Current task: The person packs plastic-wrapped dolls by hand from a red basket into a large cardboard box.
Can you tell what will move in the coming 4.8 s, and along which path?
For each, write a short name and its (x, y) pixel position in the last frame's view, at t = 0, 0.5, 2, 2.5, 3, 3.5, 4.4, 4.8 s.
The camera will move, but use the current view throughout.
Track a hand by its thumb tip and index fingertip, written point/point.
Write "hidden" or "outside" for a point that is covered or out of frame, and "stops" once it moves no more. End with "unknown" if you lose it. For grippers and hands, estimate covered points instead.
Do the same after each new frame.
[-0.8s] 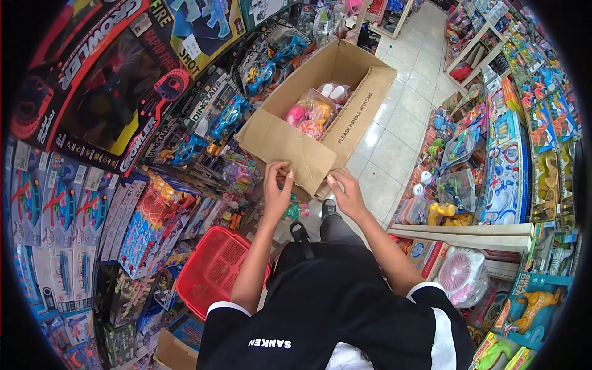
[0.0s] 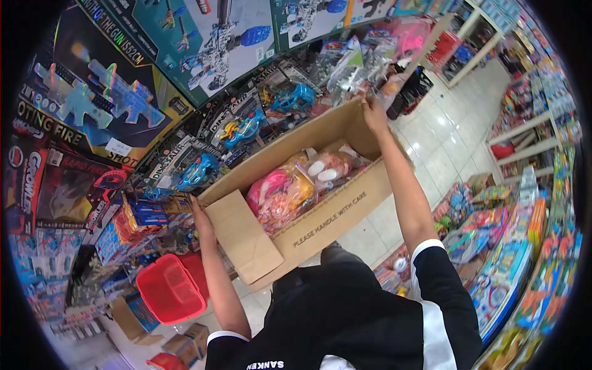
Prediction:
large cardboard box of dolls printed 'Please handle with care': (294, 192) (308, 209) (314, 199) (312, 204) (376, 201) (436, 183) (439, 164) (428, 169)
left hand: (194, 199)/(200, 194) (203, 243)/(205, 235) (215, 237)/(204, 230) (229, 257)/(229, 260) (290, 207)/(286, 217) (410, 136)/(400, 142) (430, 120)/(425, 123) (420, 130)/(416, 132)
right hand: (365, 101)/(367, 98) (368, 111)/(368, 116) (405, 128)/(391, 114) (396, 146)/(393, 147) (460, 185)/(457, 187) (485, 208)/(482, 209) (469, 198)/(467, 200) (455, 197)/(454, 199)

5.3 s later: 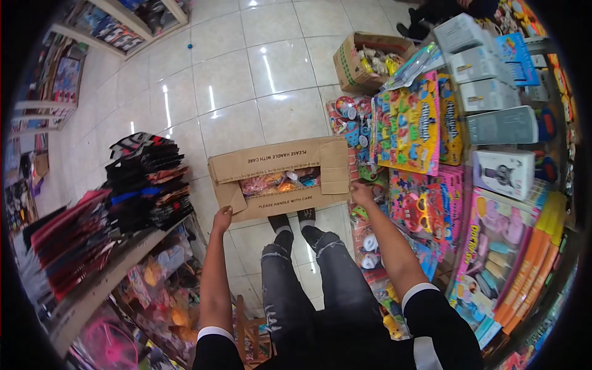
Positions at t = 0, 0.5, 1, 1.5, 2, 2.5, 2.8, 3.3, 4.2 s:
small blue box cutter: hidden hidden hidden hidden hidden hidden (368, 367) outside outside
left hand: (229, 208)/(228, 207) (252, 303)/(254, 299) (310, 355)/(311, 350) (352, 352)/(352, 347) (349, 357)/(348, 352) (359, 350)/(357, 348) (365, 359)/(363, 358) outside outside
right hand: (350, 188)/(350, 184) (357, 241)/(358, 236) (337, 291)/(337, 285) (290, 341)/(290, 336) (283, 350)/(283, 344) outside/(288, 368) outside outside outside

